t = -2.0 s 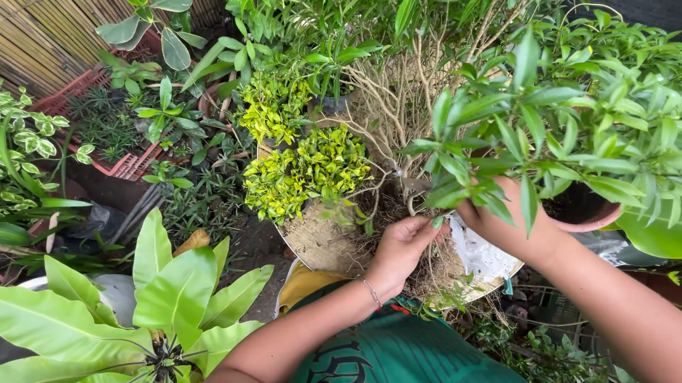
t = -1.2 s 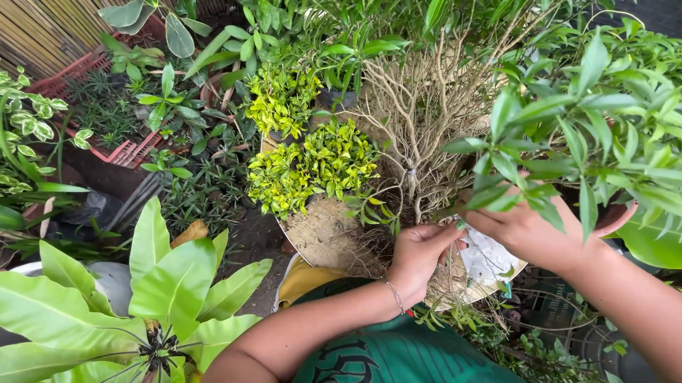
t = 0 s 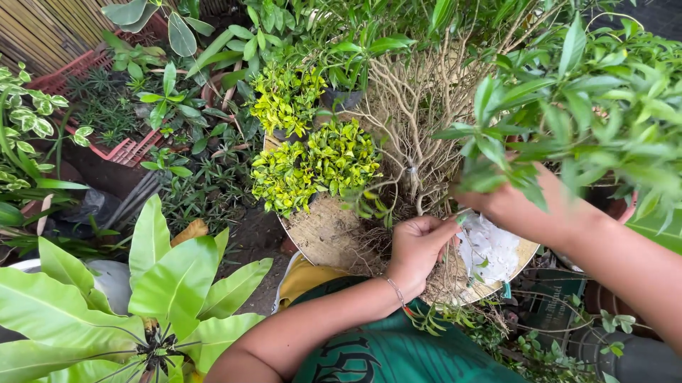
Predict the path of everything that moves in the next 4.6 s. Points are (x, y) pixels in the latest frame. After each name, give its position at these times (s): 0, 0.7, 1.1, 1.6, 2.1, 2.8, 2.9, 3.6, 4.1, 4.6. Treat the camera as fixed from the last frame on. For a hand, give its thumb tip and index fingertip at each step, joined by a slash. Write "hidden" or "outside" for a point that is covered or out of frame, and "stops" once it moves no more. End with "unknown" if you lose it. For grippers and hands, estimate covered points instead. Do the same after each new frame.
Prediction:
uprooted leafy shrub: (418, 122) (417, 123) (417, 123) (417, 122) (417, 123) (418, 124) (419, 124) (418, 120) (424, 117) (441, 114)
left hand: (456, 225)/(453, 235) (458, 227)/(455, 236) (457, 228)/(453, 239) (455, 227)/(453, 238) (455, 228)/(454, 235) (453, 227)/(456, 232) (452, 224)/(454, 231) (452, 223)/(450, 229) (418, 197)/(434, 176) (409, 176)/(419, 169)
right hand: (482, 203)/(458, 194) (473, 186)/(468, 175) (469, 189)/(469, 179) (459, 188)/(475, 182) (483, 194)/(454, 184) (479, 198)/(461, 194) (479, 196)/(461, 192) (483, 185)/(476, 181) (477, 191)/(484, 184) (479, 181)/(482, 175)

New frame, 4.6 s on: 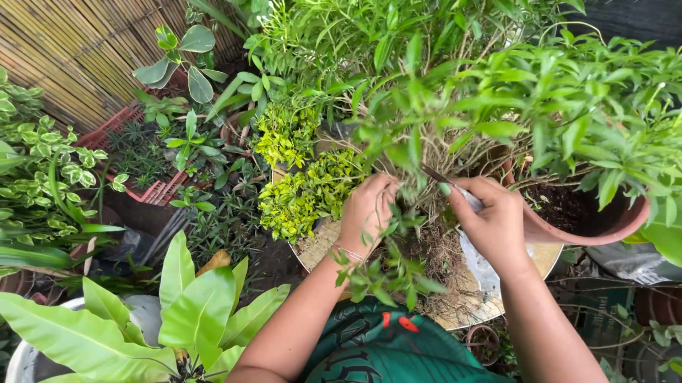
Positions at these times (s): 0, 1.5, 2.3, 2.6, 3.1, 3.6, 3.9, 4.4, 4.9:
uprooted leafy shrub: (410, 133) (409, 116) (397, 113) (394, 114) (396, 111) (398, 112) (403, 111) (414, 116) (429, 132)
small white-handled knife: (453, 187) hidden (446, 190) (444, 191) (441, 192) (444, 197) (441, 199) (455, 213) (500, 277)
left hand: (388, 192)/(397, 185) (466, 179)/(463, 142) (469, 168)/(456, 155) (468, 169)/(458, 156) (465, 168)/(457, 152) (462, 169)/(450, 158) (464, 169)/(454, 157) (428, 172)/(419, 156) (396, 207)/(389, 191)
right hand: (449, 191)/(453, 185) (450, 211)/(454, 205) (451, 195)/(455, 193) (447, 195)/(451, 191) (442, 196)/(446, 193) (445, 198)/(452, 198) (441, 199)/(446, 197) (461, 220)/(463, 218) (499, 276)/(503, 276)

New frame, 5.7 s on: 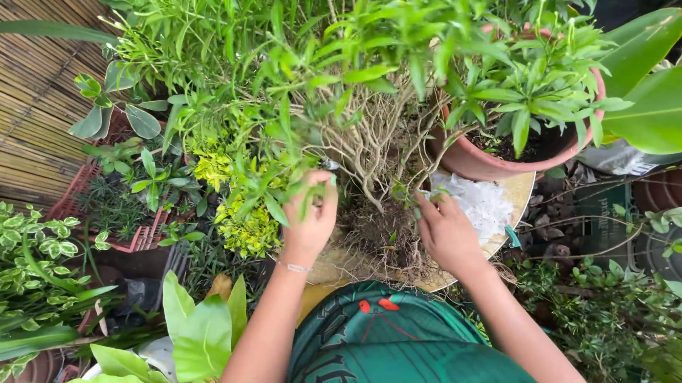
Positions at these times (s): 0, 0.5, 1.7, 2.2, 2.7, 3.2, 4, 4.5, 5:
small white-handled knife: (418, 219) (404, 214) (393, 198) stops
crumpled white plastic bundle: (475, 206) (475, 206) (470, 205) (463, 201) (479, 199) (461, 202) (465, 188) stops
clear plastic strip: hidden hidden hidden hidden (391, 209) (400, 233) (486, 218) (498, 181) (495, 197)
left hand: (332, 185)/(331, 180) (357, 189)/(358, 169) (349, 205)/(322, 165) (443, 218)/(423, 186) (373, 209)/(373, 207) (371, 230)/(369, 228) (484, 210)/(491, 204) (464, 184)/(462, 189) (444, 208)/(452, 175)
right hand: (419, 220)/(417, 194) (403, 225)/(412, 220) (492, 193)/(494, 188) (505, 198)/(505, 193) (567, 178)/(573, 175) (446, 214)/(448, 197) (507, 230)/(503, 223) (531, 203)/(531, 178) (525, 189)/(521, 185)

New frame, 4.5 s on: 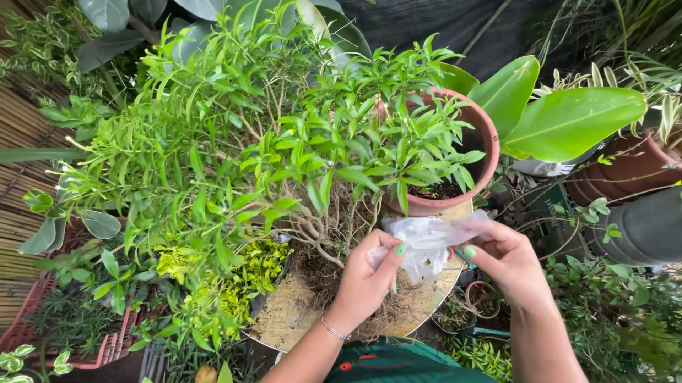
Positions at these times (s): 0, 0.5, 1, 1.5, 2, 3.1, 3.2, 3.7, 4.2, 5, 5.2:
clear plastic strip: (432, 238) (434, 251) (409, 262) (443, 212) (424, 181) (426, 171) (424, 170) (425, 163) (434, 174) (439, 171) (438, 171)
clump of dark soil: hidden hidden hidden hidden hidden hidden hidden (423, 145) (433, 164) (442, 167) (441, 166)
left hand: (401, 250)/(401, 254) (384, 281)/(386, 248) (398, 272)/(408, 260) (424, 223)/(425, 220) (408, 202)/(396, 196) (412, 187)/(411, 182) (411, 188)/(407, 181) (406, 178)/(407, 173) (431, 184)/(420, 169) (431, 171)/(428, 159) (430, 170)/(427, 162)
right hand: (466, 249)/(460, 227) (456, 240)/(451, 237) (438, 245)/(436, 237) (465, 202)/(461, 200) (446, 150)/(441, 147) (387, 168)/(385, 166) (392, 154)/(389, 154) (431, 144)/(415, 143) (449, 155)/(434, 152) (459, 153)/(442, 153) (453, 152)/(446, 146)

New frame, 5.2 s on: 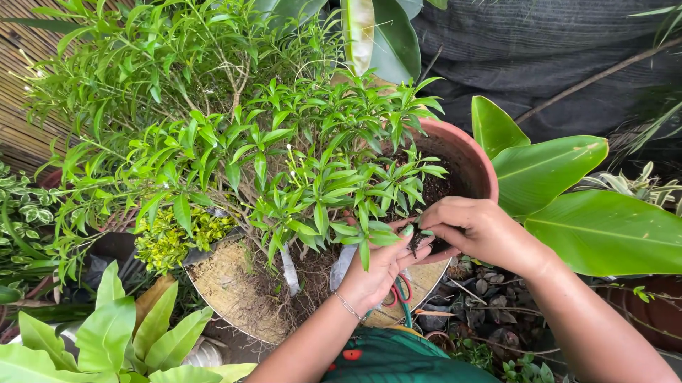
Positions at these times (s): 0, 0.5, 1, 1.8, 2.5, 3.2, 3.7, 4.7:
clear plastic strip: (418, 238) (420, 226) (391, 252) (264, 280) (185, 278) (224, 290) (237, 298) (238, 261)
clump of dark soil: (417, 238) (405, 237) (375, 274) (260, 281) (187, 274) (214, 271) (229, 276) (238, 275)
left hand: (407, 234)/(415, 221) (394, 238)/(403, 227) (368, 270)/(374, 254) (245, 280)/(266, 270) (169, 267)/(198, 262) (197, 253)/(217, 254) (211, 262)/(233, 261) (219, 254)/(232, 253)
right hand: (431, 234)/(425, 223) (435, 255)/(421, 240) (391, 298)/(365, 295) (345, 279)/(341, 279) (191, 273)/(200, 246) (229, 266)/(226, 266) (234, 280)/(237, 270) (254, 277)/(253, 275)

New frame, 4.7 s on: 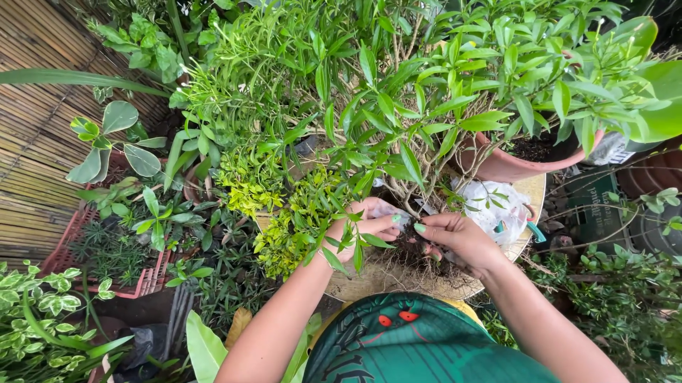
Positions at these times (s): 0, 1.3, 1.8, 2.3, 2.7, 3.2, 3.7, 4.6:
clear plastic strip: (403, 221) (390, 198) hidden hidden hidden (390, 217) (394, 214) (404, 197)
clump of dark soil: (410, 233) (403, 209) hidden hidden hidden hidden (385, 198) hidden
left hand: (391, 219)/(396, 215) (357, 181)/(365, 166) (377, 195)/(386, 170) (372, 191)/(376, 189) (370, 191)/(378, 177) (379, 165)/(376, 166) (371, 168)/(376, 165) (373, 190)/(383, 172)
right hand: (424, 230)/(416, 231) (410, 212)/(404, 212) (405, 200)/(399, 195) (395, 202)/(387, 198) (397, 196)/(387, 196) (391, 194)/(383, 189) (396, 202)/(385, 194) (409, 205)/(410, 194)

